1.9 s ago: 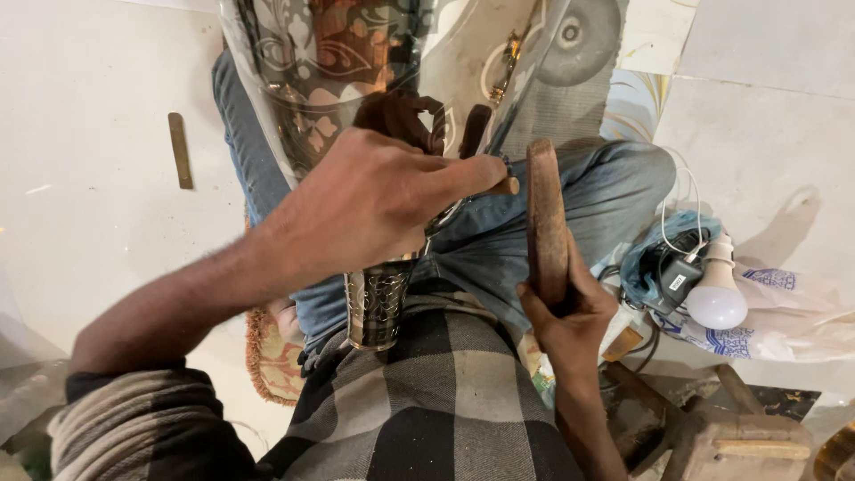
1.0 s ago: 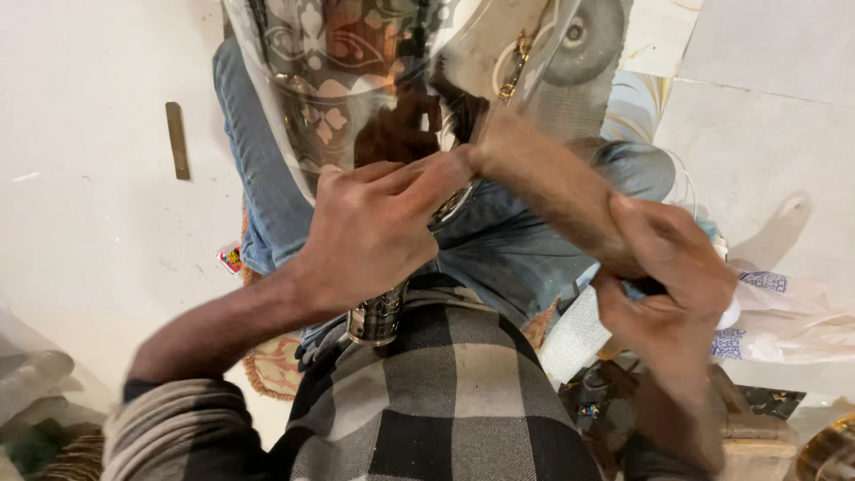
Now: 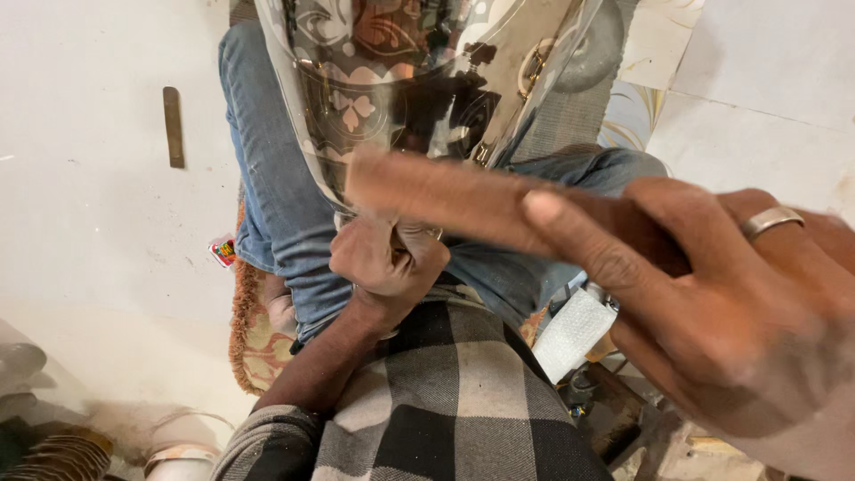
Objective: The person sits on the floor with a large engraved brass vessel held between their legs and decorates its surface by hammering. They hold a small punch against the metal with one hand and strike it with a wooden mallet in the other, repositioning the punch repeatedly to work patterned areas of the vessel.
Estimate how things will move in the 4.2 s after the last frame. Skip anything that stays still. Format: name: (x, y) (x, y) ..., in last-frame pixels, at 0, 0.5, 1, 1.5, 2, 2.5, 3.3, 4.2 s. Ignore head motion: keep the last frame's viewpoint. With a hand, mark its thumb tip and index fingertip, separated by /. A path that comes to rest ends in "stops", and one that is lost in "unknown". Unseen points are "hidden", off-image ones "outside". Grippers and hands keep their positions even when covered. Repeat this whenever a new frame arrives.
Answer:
wooden mallet stick: (501, 211) (512, 207) (470, 225) (494, 194) (701, 222) hidden hidden (526, 240)
small metal punch: hidden hidden hidden hidden (441, 143) (428, 132) (433, 137) (504, 190)
left hand: (413, 213)/(411, 194) (401, 203)/(396, 192) (438, 211)/(409, 194) (414, 210)/(411, 205) (439, 151)/(440, 130) (441, 149)/(424, 99) (441, 172)/(434, 113) (438, 174)/(515, 168)
right hand: (612, 270)/(560, 217) (615, 283)/(565, 221) (597, 257)/(561, 238) (579, 238)/(525, 176) (629, 264)/(682, 197) (647, 381)/(734, 362) (619, 399)/(690, 377) (507, 296)/(545, 244)

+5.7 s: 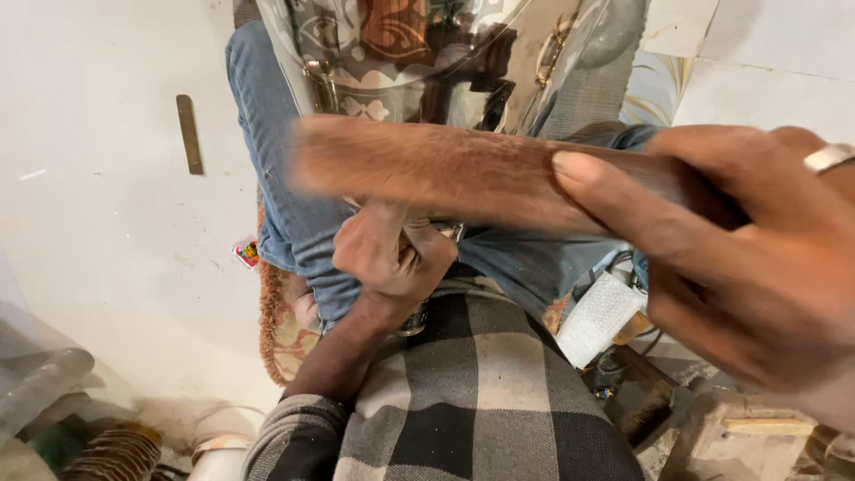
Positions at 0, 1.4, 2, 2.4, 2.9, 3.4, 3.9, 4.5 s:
wooden mallet stick: (501, 180) (477, 200) (618, 142) (646, 236) (621, 160) (523, 160) (441, 213) (450, 187)
small metal punch: hidden hidden (500, 161) (523, 191) (469, 153) hidden hidden hidden
left hand: (406, 207)/(403, 175) (434, 191)/(410, 169) (423, 167)/(490, 142) (453, 170)/(514, 171) (421, 200)/(455, 131) (413, 206)/(423, 172) (412, 192)/(419, 177) (415, 191)/(407, 210)
right hand: (623, 246)/(558, 178) (619, 249)/(513, 203) (614, 234)/(646, 149) (586, 274)/(614, 246) (667, 233)/(706, 147) (678, 245)/(608, 149) (633, 255)/(562, 187) (611, 232)/(531, 171)

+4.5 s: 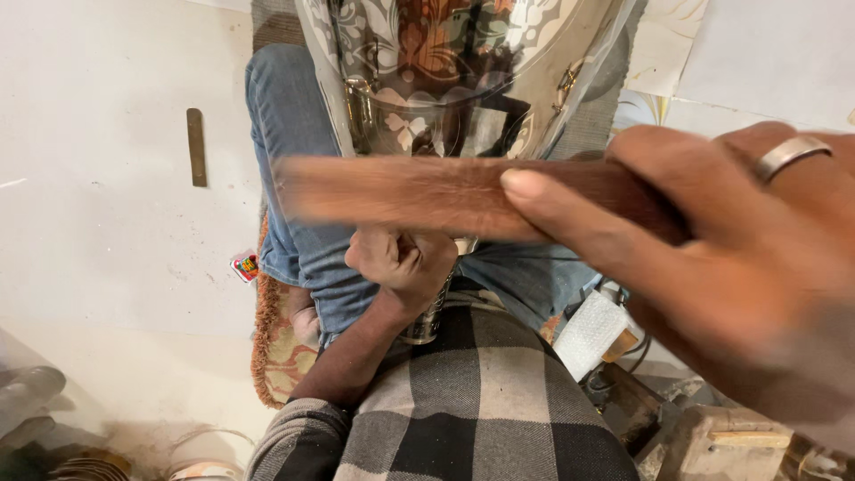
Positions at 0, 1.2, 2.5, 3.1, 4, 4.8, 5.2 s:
wooden mallet stick: (474, 198) (621, 267) (486, 190) (534, 175) (636, 208) (546, 165) (728, 76)
small metal punch: hidden (537, 209) hidden hidden (521, 188) (448, 166) (402, 152)
left hand: (419, 208)/(411, 226) (486, 183)/(557, 190) (428, 221)/(437, 229) (418, 189)/(419, 175) (449, 176)/(509, 174) (425, 203)/(437, 189) (415, 170)/(400, 136)
right hand: (617, 243)/(557, 182) (589, 287)/(624, 263) (641, 253)/(547, 173) (676, 242)/(585, 152) (652, 256)/(673, 216) (686, 244)/(587, 157) (639, 163)/(693, 151)

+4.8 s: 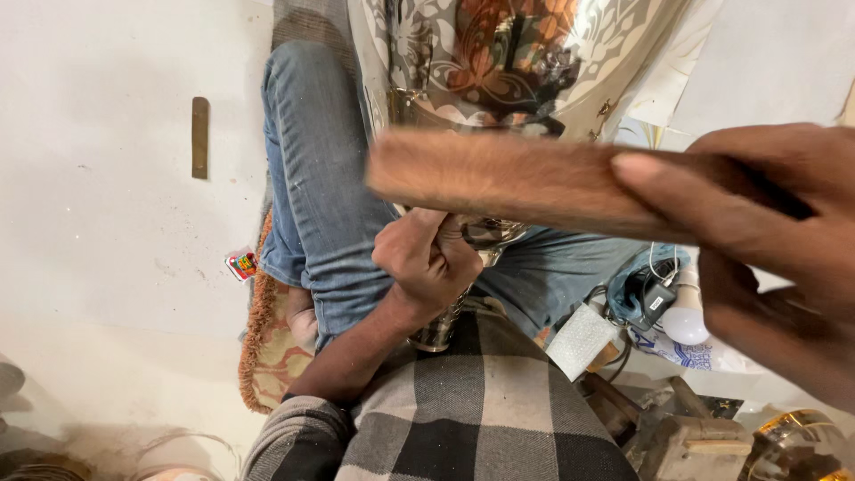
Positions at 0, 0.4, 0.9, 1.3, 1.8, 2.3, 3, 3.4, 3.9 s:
wooden mallet stick: (568, 184) (728, 114) (573, 250) (576, 294) (623, 314) (586, 277) (579, 201) (636, 133) (706, 105)
small metal punch: (470, 177) (430, 160) (547, 218) (544, 243) (542, 240) (541, 240) (479, 172) (483, 172) (366, 148)
left hand: (439, 211)/(455, 199) (440, 179)/(431, 145) (485, 181)/(556, 199) (513, 215)/(547, 227) (499, 195)/(530, 214) (496, 197)/(544, 217) (467, 179)/(482, 160) (448, 195)/(479, 151) (392, 160)/(374, 136)
right hand: (692, 267)/(613, 181) (641, 187)/(690, 179) (518, 279)/(527, 285) (534, 291)/(542, 296) (543, 286)/(551, 298) (557, 287)/(571, 297) (560, 256)/(598, 217) (666, 247)/(687, 166) (682, 185)/(738, 99)

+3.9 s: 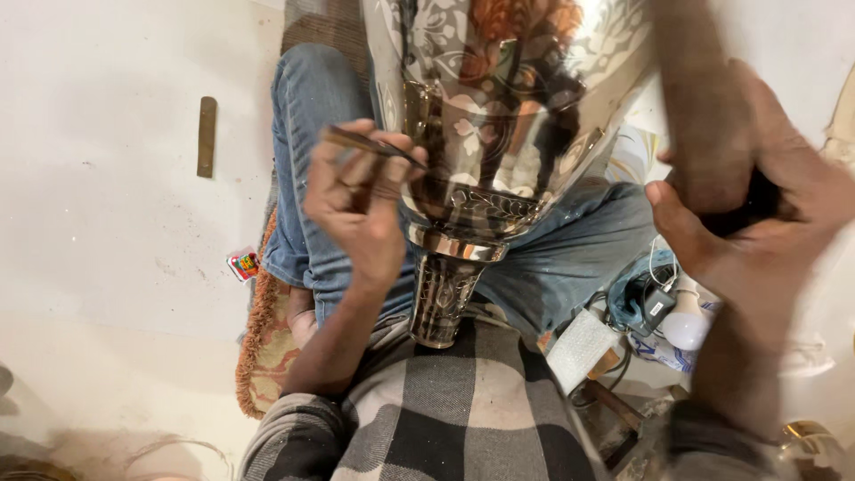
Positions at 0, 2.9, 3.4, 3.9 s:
wooden mallet stick: (705, 107) (602, 204) (580, 204) (593, 228)
small metal punch: (374, 146) hidden hidden (293, 101)
large engraved brass vessel: (505, 91) (487, 149) (489, 160) (492, 165)
right hand: (683, 185)/(737, 101) (536, 237)/(538, 216) (541, 217)/(524, 185) (526, 254)/(540, 245)

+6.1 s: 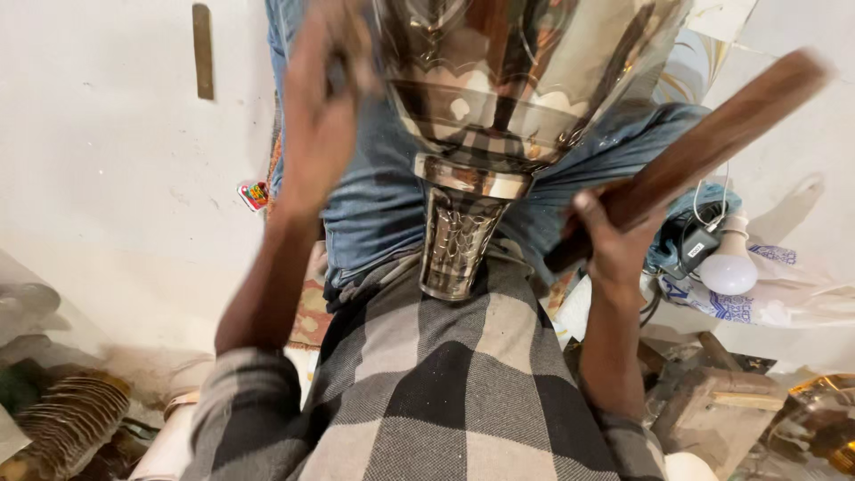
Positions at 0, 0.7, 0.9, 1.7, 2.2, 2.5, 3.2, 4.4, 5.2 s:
wooden mallet stick: (688, 158) (549, 231) (548, 241) (640, 246) (593, 236) (579, 244) (581, 250) (631, 180) (624, 136)
small metal punch: (341, 67) (469, 239) (464, 247) (485, 261) (472, 246) (467, 244) hidden (489, 249) (486, 244)
left hand: (380, 48)/outside (459, 266)/(469, 240) (446, 254)/(472, 235) (446, 270)/(487, 246) (445, 260)/(473, 234) (440, 261)/(472, 234) (453, 252)/(490, 240) (465, 250)/(496, 237) (476, 254)/(490, 228)
right hand: (578, 188)/(596, 182) (562, 283)/(565, 231) (572, 290)/(575, 227) (664, 322)/(687, 256) (663, 300)/(636, 229) (661, 297)/(623, 239) (665, 301)/(630, 241) (682, 269)/(676, 186) (688, 245)/(636, 119)

